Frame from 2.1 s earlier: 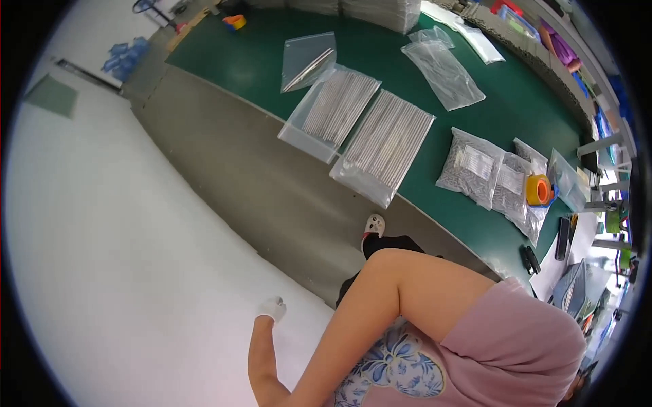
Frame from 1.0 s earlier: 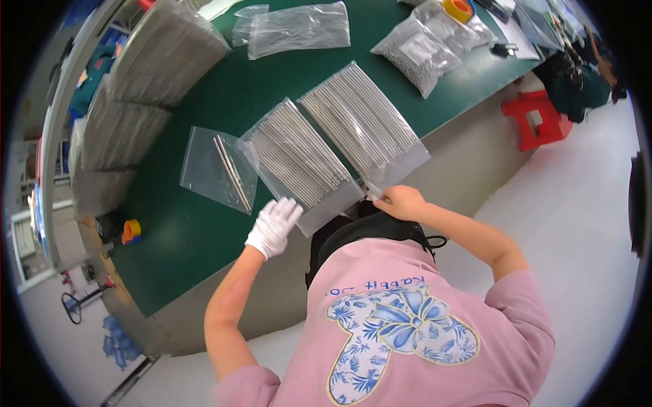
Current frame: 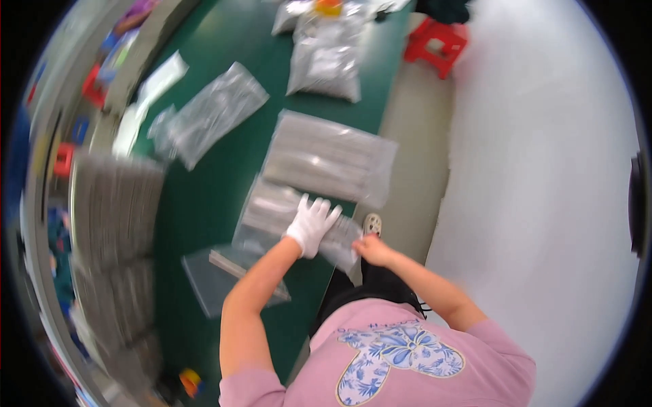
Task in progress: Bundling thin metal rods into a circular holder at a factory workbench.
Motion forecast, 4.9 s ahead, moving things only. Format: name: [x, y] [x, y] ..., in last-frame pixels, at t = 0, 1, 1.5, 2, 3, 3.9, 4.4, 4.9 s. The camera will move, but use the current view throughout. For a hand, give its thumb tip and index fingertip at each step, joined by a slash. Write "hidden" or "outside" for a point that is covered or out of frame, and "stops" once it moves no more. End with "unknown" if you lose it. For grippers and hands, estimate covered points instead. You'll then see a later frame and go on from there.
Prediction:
bundle of thin metal rods: [295, 212] [283, 227] [302, 241] [301, 256] [288, 254] [302, 262] [319, 237] [310, 239]
clear plastic bag: [295, 222] [280, 227] [303, 253] [308, 259] [294, 262] [290, 258] [305, 238] [290, 246]
left hand: [314, 242]/[335, 208] [304, 229]/[299, 222] [314, 238]/[309, 235] [319, 249]/[305, 236] [306, 248]/[293, 240] [338, 266]/[253, 264] [309, 265]/[291, 234] [292, 258]/[283, 257]
right hand: [350, 244]/[355, 254] [352, 274]/[347, 259] [316, 276]/[298, 244] [295, 242]/[285, 236] [275, 271]/[259, 263] [309, 278]/[285, 264] [312, 263]/[295, 239] [308, 262]/[293, 242]

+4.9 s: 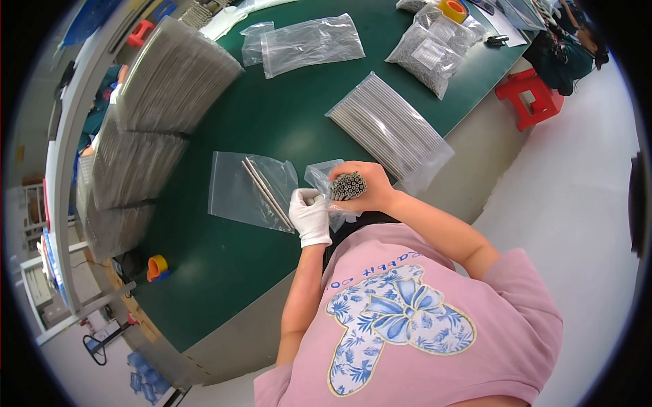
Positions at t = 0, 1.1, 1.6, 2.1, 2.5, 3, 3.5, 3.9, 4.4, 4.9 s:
bundle of thin metal rods: [347, 186] [336, 206] [331, 202] [328, 198] [333, 194] [336, 190] [338, 187] stops
clear plastic bag: [324, 185] [324, 173] [318, 171] [319, 166] [315, 162] stops
left hand: [321, 195]/[314, 190] [352, 196]/[347, 191] [351, 189]/[346, 182] [349, 187]/[342, 181] [356, 188]/[347, 181] [356, 185]/[349, 177] [355, 181]/[349, 174] [361, 182]/[353, 176] stops
right hand: [335, 203]/[333, 179] [327, 206]/[333, 177] [327, 209]/[330, 174] [374, 180]/[367, 177] [359, 183]/[353, 177] [356, 186]/[355, 181] [360, 181]/[357, 178] [368, 175]/[370, 175] [367, 175]/[366, 174] [362, 178]/[362, 176]

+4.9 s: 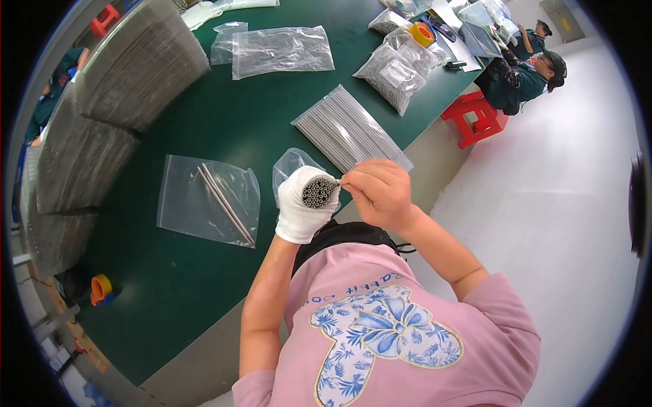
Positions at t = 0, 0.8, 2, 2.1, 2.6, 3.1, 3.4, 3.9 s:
bundle of thin metal rods: [318, 192] [319, 193] [316, 190] [317, 191] [307, 194] [276, 191] [272, 194] [283, 187]
clear plastic bag: [292, 164] [292, 163] [292, 162] [291, 162] [297, 166] [302, 189] [303, 189] [297, 178]
single thin metal rod: hidden hidden hidden hidden hidden [448, 107] [390, 115] [377, 118]
small metal pin: [339, 183] [341, 176] [336, 182] [334, 183] [327, 185] [489, 114] [422, 137] hidden
left hand: [337, 189]/[332, 180] [337, 188]/[331, 182] [335, 187]/[330, 179] [334, 186]/[329, 179] [325, 193]/[322, 183] [298, 184]/[292, 179] [295, 186]/[290, 181] [305, 177]/[296, 174]
right hand: [346, 183]/[348, 181] [351, 174]/[350, 174] [343, 180]/[345, 178] [354, 173]/[355, 171] [330, 192]/[330, 185] [487, 113]/[485, 111] [424, 135]/[419, 134] [366, 131]/[362, 131]

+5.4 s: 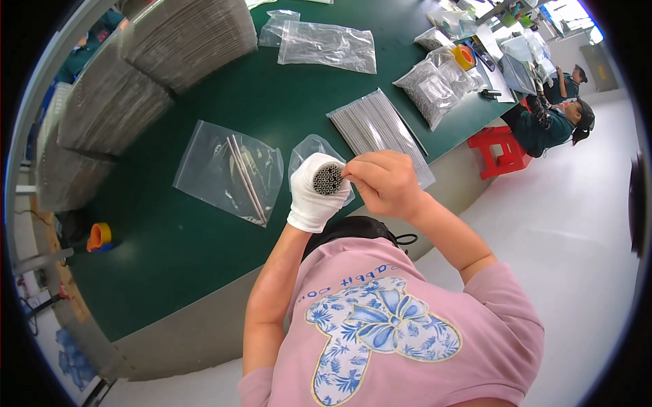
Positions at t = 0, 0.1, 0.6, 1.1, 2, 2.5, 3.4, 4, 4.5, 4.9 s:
bundle of thin metal rods: [327, 179] [329, 179] [335, 174] [333, 175] [327, 172] [317, 174] [283, 172] [301, 164] [294, 177] [312, 170]
clear plastic bag: [311, 151] [311, 149] [315, 147] [317, 147] [319, 148] [326, 162] [312, 184] [321, 187] [313, 191] [337, 180]
small metal pin: [343, 177] [345, 176] [359, 166] [352, 165] [347, 162] hidden hidden hidden hidden hidden
left hand: [344, 176]/[343, 167] [346, 176]/[343, 167] [353, 172]/[349, 164] [352, 171]/[347, 164] [345, 165]/[339, 159] [337, 170]/[332, 162] [301, 160]/[295, 152] [311, 155]/[308, 144] [313, 177]/[313, 164] [327, 166]/[328, 158]
right hand: [351, 174]/[349, 173] [355, 174]/[352, 172] [367, 164]/[365, 163] [364, 161]/[362, 160] [354, 158]/[354, 156] [350, 168]/[346, 163] [398, 257]/[397, 257] [399, 231]/[399, 225] [338, 182]/[342, 175] [493, 152]/[488, 152]

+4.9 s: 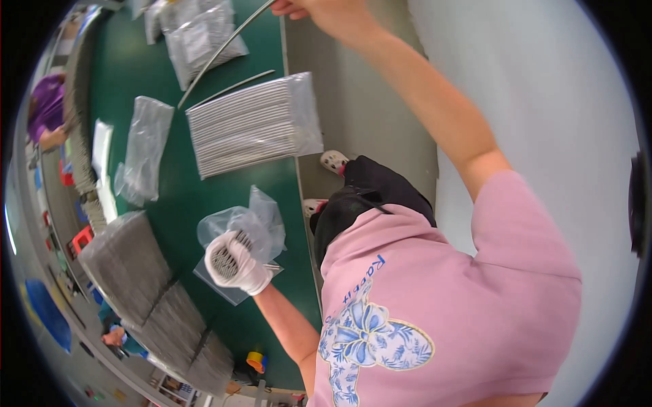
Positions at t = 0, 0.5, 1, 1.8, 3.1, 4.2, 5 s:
bundle of thin metal rods: [228, 259] [277, 203] [273, 189] hidden [276, 201] [231, 236] [229, 252]
clear plastic bag: [250, 229] [248, 194] [234, 216] hidden [252, 230] [215, 237] [232, 238]
single thin metal rod: [219, 51] [246, 65] [244, 70] stops
left hand: [232, 237]/[224, 237] [286, 197]/[286, 191] [276, 189]/[276, 185] [261, 208]/[256, 212] [276, 197]/[279, 196] [231, 222]/[227, 229] [234, 232]/[227, 241]
right hand: outside/[278, 3] [293, 53]/[292, 55] [392, 212]/[399, 212] [374, 166]/[376, 157] [366, 139]/[369, 138] [422, 130]/[425, 127] [304, 170]/[303, 168]

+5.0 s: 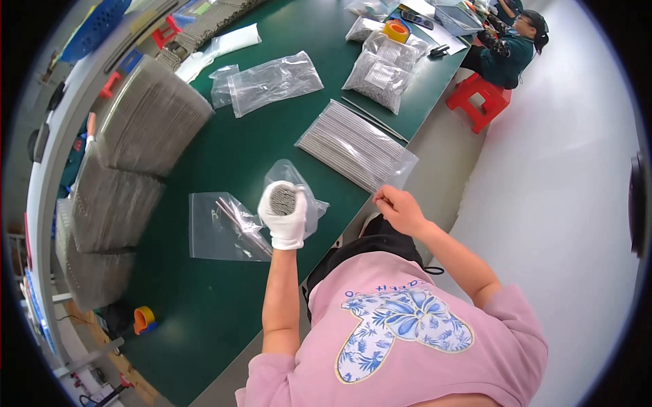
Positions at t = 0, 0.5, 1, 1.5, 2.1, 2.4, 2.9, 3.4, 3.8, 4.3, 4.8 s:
bundle of thin metal rods: [283, 200] [302, 213] [303, 210] [296, 214] [295, 216] [298, 215] [301, 214] stops
clear plastic bag: [300, 193] [292, 184] [292, 183] [293, 185] [289, 186] stops
left hand: [303, 192]/[296, 190] [319, 201]/[310, 196] [318, 206]/[311, 197] [316, 208]/[310, 198] [315, 207]/[308, 199] [316, 206]/[308, 197] [318, 205]/[311, 197] stops
right hand: [380, 202]/[377, 200] [341, 200]/[336, 195] [323, 199]/[320, 195] [317, 202]/[312, 199] [316, 194]/[311, 190] [312, 199]/[312, 196] [318, 197]/[316, 194] [319, 200]/[319, 197] [322, 194]/[316, 192] [314, 197]/[314, 195] [313, 193]/[312, 190]

